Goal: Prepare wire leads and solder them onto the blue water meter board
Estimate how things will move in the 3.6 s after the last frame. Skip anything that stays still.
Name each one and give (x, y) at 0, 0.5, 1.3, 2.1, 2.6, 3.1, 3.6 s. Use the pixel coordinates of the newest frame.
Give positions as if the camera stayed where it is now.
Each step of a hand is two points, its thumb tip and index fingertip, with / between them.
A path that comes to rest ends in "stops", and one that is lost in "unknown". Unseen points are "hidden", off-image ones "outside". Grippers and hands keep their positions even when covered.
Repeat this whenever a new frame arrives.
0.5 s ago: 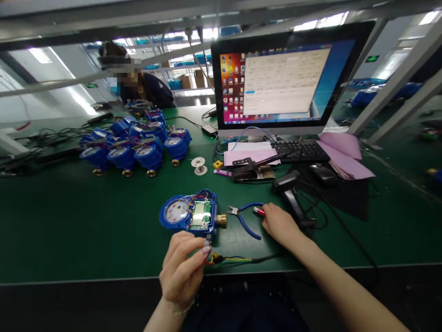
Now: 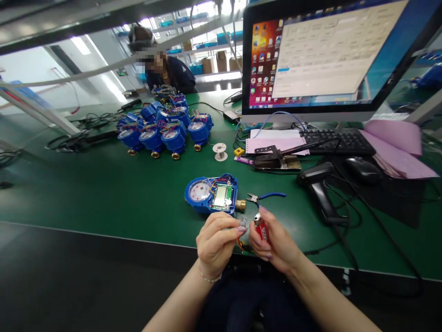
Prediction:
red lighter: (261, 229) (254, 234) (265, 220) (286, 207) stops
cable with multicolored wire leads and connector: (244, 247) (243, 253) (241, 243) (224, 219) stops
left hand: (239, 230)/(245, 233) (242, 233)/(247, 237) (236, 226)/(237, 230) (213, 211)/(217, 212) (214, 210)/(218, 211) stops
right hand: (258, 207)/(260, 243) (250, 217)/(257, 248) (266, 202)/(256, 225) (282, 206)/(289, 201) stops

